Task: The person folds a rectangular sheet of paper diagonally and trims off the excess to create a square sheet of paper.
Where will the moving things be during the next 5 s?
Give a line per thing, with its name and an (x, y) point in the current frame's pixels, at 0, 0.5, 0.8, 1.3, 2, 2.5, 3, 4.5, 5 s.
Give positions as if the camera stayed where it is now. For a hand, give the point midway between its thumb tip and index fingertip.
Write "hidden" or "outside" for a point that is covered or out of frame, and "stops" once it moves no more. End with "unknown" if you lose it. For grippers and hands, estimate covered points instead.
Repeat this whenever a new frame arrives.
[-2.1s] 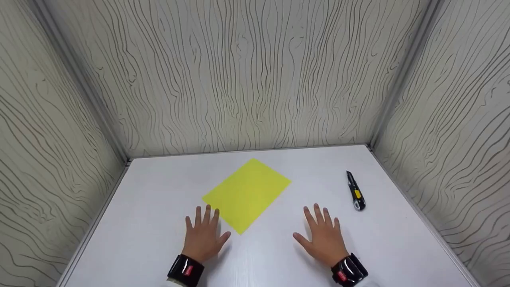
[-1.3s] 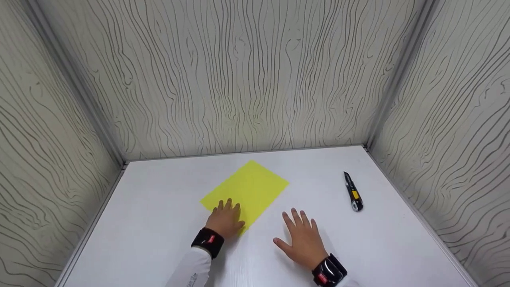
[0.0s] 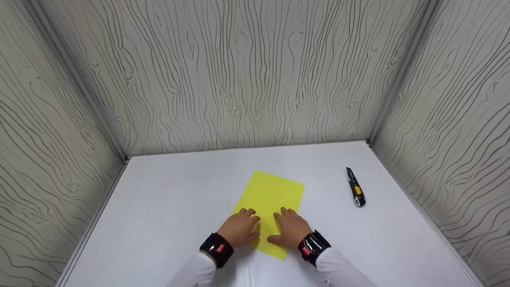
yellow sheet of paper: (267, 212) (267, 226) (270, 231) (268, 229) (268, 230) (268, 229) (265, 224) (259, 215) (258, 214)
left hand: (265, 233) (264, 237) (270, 249) (269, 245) (270, 247) (269, 246) (264, 247) (256, 244) (258, 234)
right hand: (277, 232) (287, 247) (296, 250) (290, 242) (290, 255) (289, 254) (289, 249) (303, 239) (306, 228)

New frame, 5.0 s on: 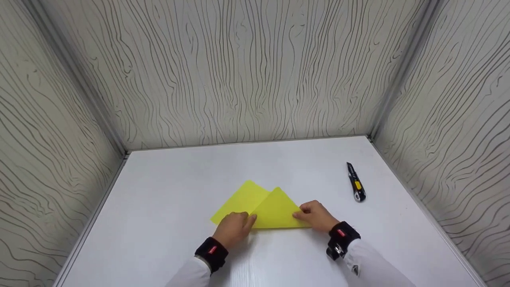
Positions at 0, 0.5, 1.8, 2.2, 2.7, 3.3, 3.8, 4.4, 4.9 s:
left hand: (258, 229) (253, 222) (268, 225) stops
right hand: (306, 222) (301, 220) (298, 218) (298, 217) (297, 212) (277, 234) (277, 238) stops

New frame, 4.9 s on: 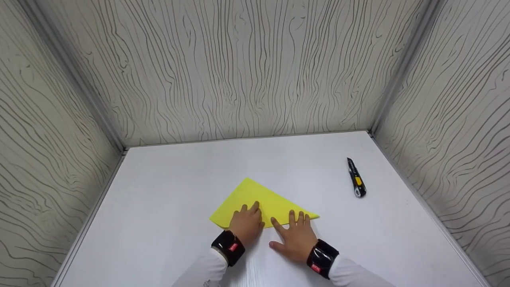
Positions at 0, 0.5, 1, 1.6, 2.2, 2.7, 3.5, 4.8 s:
right hand: (277, 237) (276, 237) (276, 239) (281, 238) (299, 238) (302, 239) (300, 242) (279, 239)

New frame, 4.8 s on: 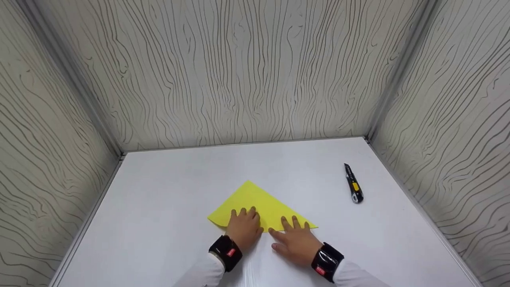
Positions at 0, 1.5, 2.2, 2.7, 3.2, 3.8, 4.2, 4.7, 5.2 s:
left hand: (266, 228) (272, 246) (271, 248) (268, 249) (269, 249) (272, 250) stops
right hand: (277, 245) (285, 243) (286, 244) (286, 243) (287, 244) (302, 243) (308, 243) stops

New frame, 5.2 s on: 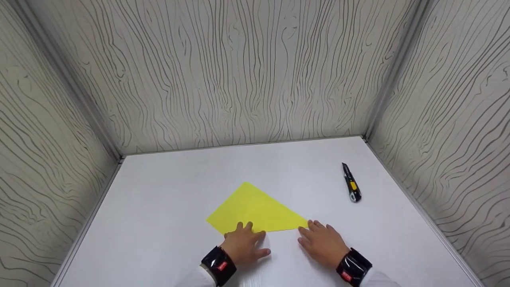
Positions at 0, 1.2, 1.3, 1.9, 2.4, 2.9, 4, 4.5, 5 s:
yellow sheet of paper: (253, 210) (265, 218) (266, 219) (268, 224) (268, 224) (269, 224) (274, 217) (276, 217) (275, 213)
left hand: (274, 250) (265, 239) (268, 240) (273, 239) (275, 239) (274, 238) (255, 216) stops
right hand: (306, 242) (303, 281) (299, 272) (286, 218) (283, 217) (281, 216) (286, 210) (296, 202) (296, 207)

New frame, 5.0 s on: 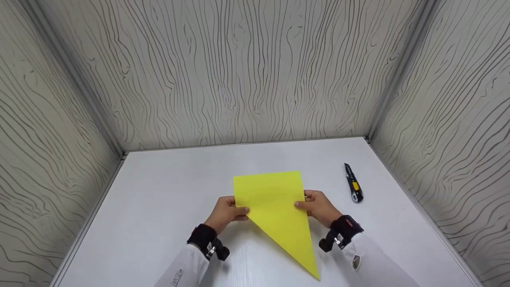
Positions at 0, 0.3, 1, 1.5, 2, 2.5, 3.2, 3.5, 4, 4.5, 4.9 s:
yellow sheet of paper: (277, 211) (278, 213) (279, 218) (285, 224) (285, 226) (283, 228) (285, 235) (284, 236) (282, 236) (285, 241) (284, 242)
left hand: (257, 214) (256, 214) (251, 214) (251, 213) (254, 212) (255, 214) (266, 226) (270, 224) (271, 225) (275, 226) (276, 227)
right hand: (298, 206) (297, 208) (296, 205) (298, 207) (301, 204) (297, 211) (296, 218) (294, 218) (294, 221) (286, 226) (284, 226)

